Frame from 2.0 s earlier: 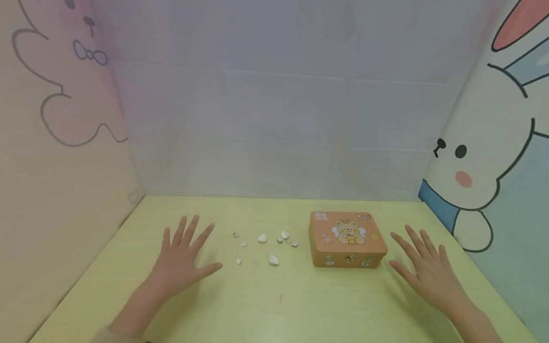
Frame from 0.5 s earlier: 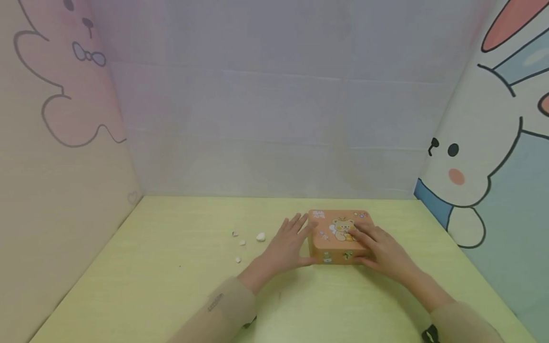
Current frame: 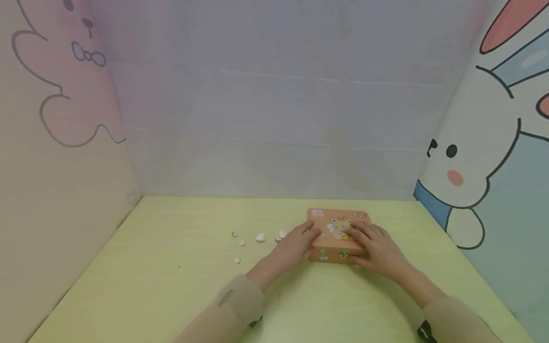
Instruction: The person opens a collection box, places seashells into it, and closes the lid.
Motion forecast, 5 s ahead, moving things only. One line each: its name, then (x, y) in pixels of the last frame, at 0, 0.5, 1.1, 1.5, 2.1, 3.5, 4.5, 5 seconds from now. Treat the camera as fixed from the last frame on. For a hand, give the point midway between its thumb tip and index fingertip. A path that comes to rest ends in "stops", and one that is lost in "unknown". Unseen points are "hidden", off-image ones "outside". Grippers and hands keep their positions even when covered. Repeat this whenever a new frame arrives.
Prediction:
left hand: (317, 240) (317, 240) (318, 240) (318, 240) (318, 241) (318, 241) (312, 231) (321, 217)
right hand: (346, 245) (345, 247) (350, 262) (349, 265) (348, 264) (346, 261) (354, 242) (355, 232)

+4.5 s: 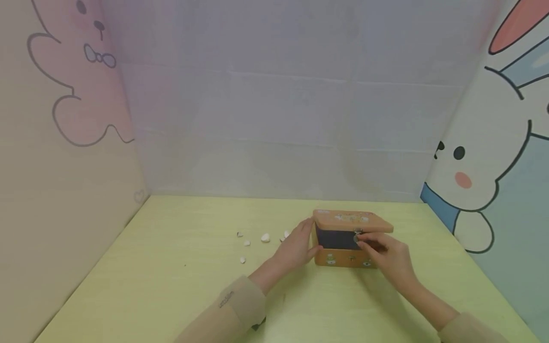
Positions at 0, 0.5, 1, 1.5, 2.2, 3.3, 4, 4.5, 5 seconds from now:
left hand: (316, 231) (325, 218) (325, 211) (324, 206) (320, 202) (313, 233) (319, 232) stops
right hand: (358, 243) (359, 233) (366, 222) (382, 210) (385, 203) (384, 191) (380, 187) (377, 185) (376, 185)

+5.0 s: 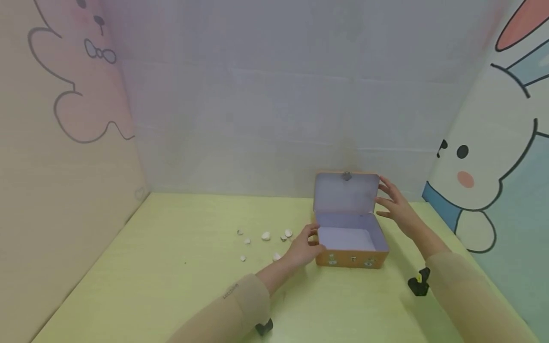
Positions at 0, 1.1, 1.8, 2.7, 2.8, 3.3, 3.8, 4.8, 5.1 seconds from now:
orange tin box with hinged lid: (349, 231) (349, 240) stops
left hand: (321, 236) (321, 248) (322, 249) (321, 248) (321, 248) (322, 251) (322, 251) (320, 247) (308, 235)
right hand: (377, 186) (372, 195) (366, 206) (367, 210) (367, 212) (367, 222) (369, 227) (374, 230) (374, 230)

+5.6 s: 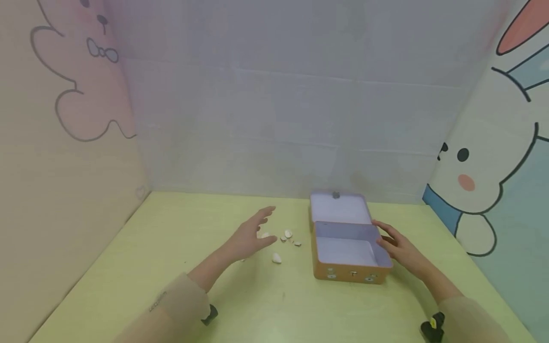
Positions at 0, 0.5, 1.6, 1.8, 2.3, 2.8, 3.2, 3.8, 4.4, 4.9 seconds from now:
small white seashell: hidden hidden (242, 259) (242, 258) (242, 258) (247, 254) (253, 248) (272, 236) (298, 230) (312, 233)
left hand: (274, 223) (252, 241) (242, 259) (242, 260) (242, 259) (247, 255) (252, 250) (270, 237) (297, 230) (312, 234)

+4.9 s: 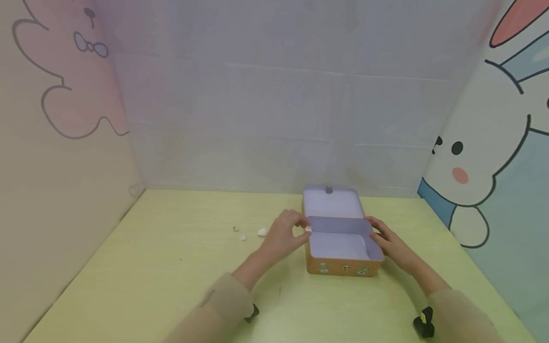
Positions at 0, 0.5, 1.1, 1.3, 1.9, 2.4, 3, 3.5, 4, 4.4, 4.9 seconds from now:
small white seashell: (308, 229) (318, 236) hidden hidden hidden hidden hidden hidden hidden hidden hidden
left hand: (308, 230) (319, 237) (321, 238) (320, 238) (304, 237) (283, 237) (276, 248) (272, 255) (271, 257) (272, 256) (275, 248)

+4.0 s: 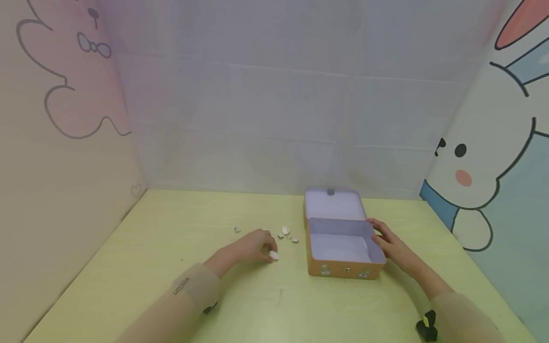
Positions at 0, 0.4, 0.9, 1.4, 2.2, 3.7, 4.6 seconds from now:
large white seashell: (274, 255) (274, 254) (277, 248) (286, 242) (311, 237) hidden (316, 253)
left hand: (273, 259) (273, 258) (277, 249) (284, 243) (310, 239) (322, 236) (291, 231)

